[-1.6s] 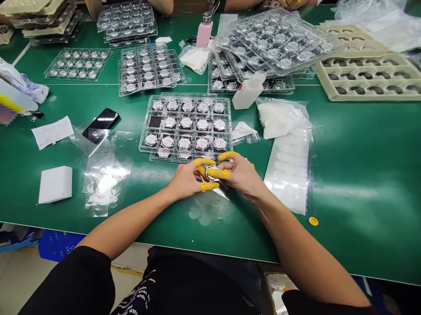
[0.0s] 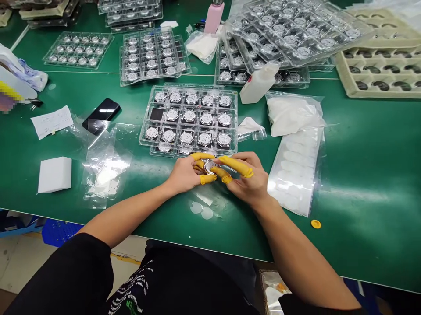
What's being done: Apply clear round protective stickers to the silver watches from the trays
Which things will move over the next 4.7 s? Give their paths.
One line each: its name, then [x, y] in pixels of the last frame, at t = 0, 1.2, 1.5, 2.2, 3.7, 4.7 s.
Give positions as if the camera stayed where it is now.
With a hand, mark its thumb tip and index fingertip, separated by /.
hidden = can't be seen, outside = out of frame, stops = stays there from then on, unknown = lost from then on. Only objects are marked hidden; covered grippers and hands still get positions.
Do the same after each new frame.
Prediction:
right hand: [221, 166]/[219, 158] [218, 166]/[211, 160] [220, 167]/[211, 161] [218, 168]/[217, 161] [263, 162]/[262, 156] [280, 122]/[277, 121]

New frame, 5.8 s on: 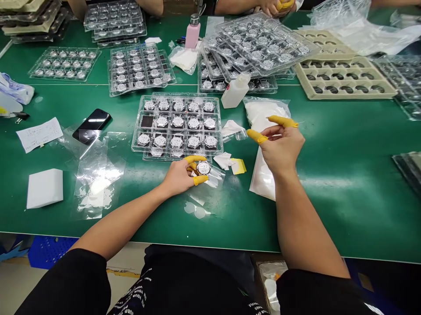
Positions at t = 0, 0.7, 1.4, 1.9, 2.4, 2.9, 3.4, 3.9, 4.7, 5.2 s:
small white wiping cloth: [223, 161] [223, 161] [204, 169] [212, 173] [236, 163] stops
clear sticker backing sheet: [215, 179] [215, 178] hidden hidden [215, 166] [219, 172] [215, 170] [213, 180] [213, 180] [215, 177]
right hand: [252, 132]/[262, 125] [234, 152]/[233, 147] [207, 166]/[203, 165] [207, 166]/[208, 167] [227, 158]/[228, 153] [220, 165]/[221, 159] [221, 165]/[221, 165] [205, 167]/[207, 165] [205, 166]/[206, 166] [236, 146]/[226, 153]

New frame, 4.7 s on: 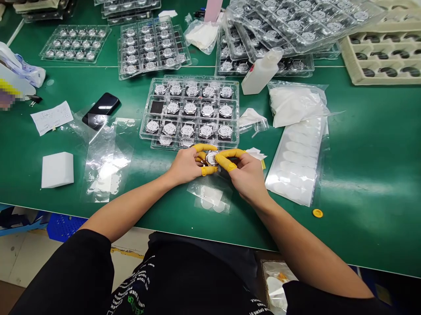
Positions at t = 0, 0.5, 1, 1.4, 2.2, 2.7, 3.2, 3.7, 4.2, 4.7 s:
silver watch: [212, 157] [214, 158] [214, 159] [215, 160] [192, 109] [155, 106] stops
silver watch: [226, 91] [226, 91] [226, 91] [226, 91] [226, 91] [226, 91] [222, 124] [217, 162] [214, 161] [210, 159]
small white wiping cloth: [255, 154] [255, 154] [255, 154] [255, 154] [255, 154] [255, 154] [255, 154] [255, 154] [255, 154] [221, 160]
left hand: [217, 173]/[216, 151] [217, 171]/[216, 151] [214, 174]/[218, 153] [215, 174]/[219, 154] [223, 176]/[222, 160] [221, 176]/[222, 163] [219, 174]/[219, 162] [219, 179]/[220, 152] [216, 175]/[218, 154] [214, 174]/[215, 151]
right hand: [216, 157]/[217, 157] [255, 135]/[242, 143] [207, 168]/[216, 160] [222, 150]/[222, 165] [190, 106]/[195, 105] [224, 91]/[228, 93] unknown

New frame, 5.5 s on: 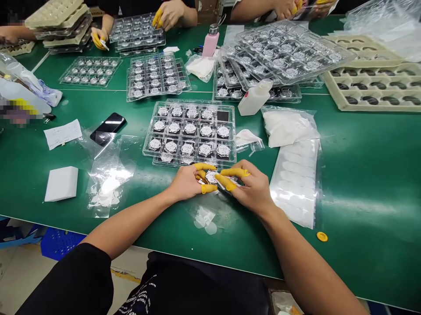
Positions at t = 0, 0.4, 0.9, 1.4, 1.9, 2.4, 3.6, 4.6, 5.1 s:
silver watch: [212, 177] [208, 177] [209, 177] [218, 187] [219, 193] [225, 198] [212, 177] stops
small white wiping cloth: [225, 181] [215, 180] [221, 180] [248, 172] stops
left hand: [214, 192]/[215, 171] [215, 193]/[216, 172] [218, 193]/[216, 170] [218, 195]/[222, 181] [219, 202]/[226, 186] [225, 210]/[229, 189] [216, 192]/[216, 170] stops
right hand: [216, 176]/[216, 175] [216, 176]/[216, 176] [220, 173]/[220, 173] [228, 180]/[227, 178] [236, 175]/[234, 176] [241, 168]/[241, 170] [216, 175]/[218, 177] stops

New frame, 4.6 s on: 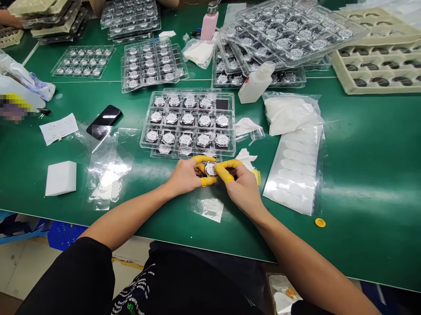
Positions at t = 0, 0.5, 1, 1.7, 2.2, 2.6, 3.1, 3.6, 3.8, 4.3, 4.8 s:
silver watch: [210, 169] [210, 169] [212, 169] [211, 169] [211, 168] [213, 168] [211, 170] [213, 172] [214, 169] [214, 171] [223, 104]
small yellow and white pad: [257, 178] [257, 178] [257, 178] [257, 178] [257, 178] [283, 164] [215, 168] [214, 168] [233, 158] [237, 164] [240, 169]
clear sticker backing sheet: hidden hidden [226, 171] [226, 173] [226, 174] [228, 176] [224, 179] [225, 180] [226, 181] [224, 180] [223, 178]
right hand: [215, 167]/[217, 168] [215, 166]/[216, 168] [255, 148]/[243, 153] [213, 169]/[214, 167] [243, 170]/[248, 166] [268, 174]/[276, 170] [235, 166]/[226, 175] [228, 166]/[219, 173] [234, 159]/[230, 155] [219, 167]/[222, 161] [217, 100]/[223, 101]

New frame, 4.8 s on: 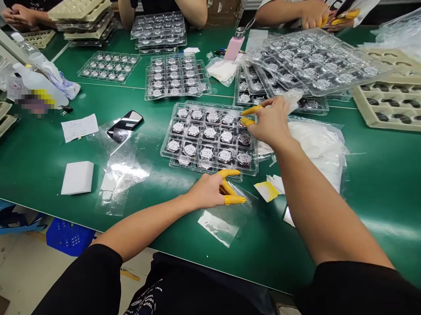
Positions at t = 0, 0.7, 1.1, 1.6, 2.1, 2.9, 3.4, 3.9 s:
silver watch: [228, 119] [247, 160] [236, 186] [234, 184] [228, 186] stops
small white wiping cloth: [276, 183] [276, 183] [276, 183] [292, 169] [240, 189] [245, 194] [251, 193] [243, 191]
left hand: [246, 204]/[240, 176] [243, 201]/[240, 178] [239, 204]/[237, 181] [237, 199]/[235, 178] stops
right hand: [240, 117]/[246, 118] [241, 151]/[252, 140] [234, 187]/[240, 173] [290, 172]/[293, 175] [243, 189]/[236, 189] [240, 187]/[246, 188] [241, 185]/[238, 184] [240, 187]/[238, 187]

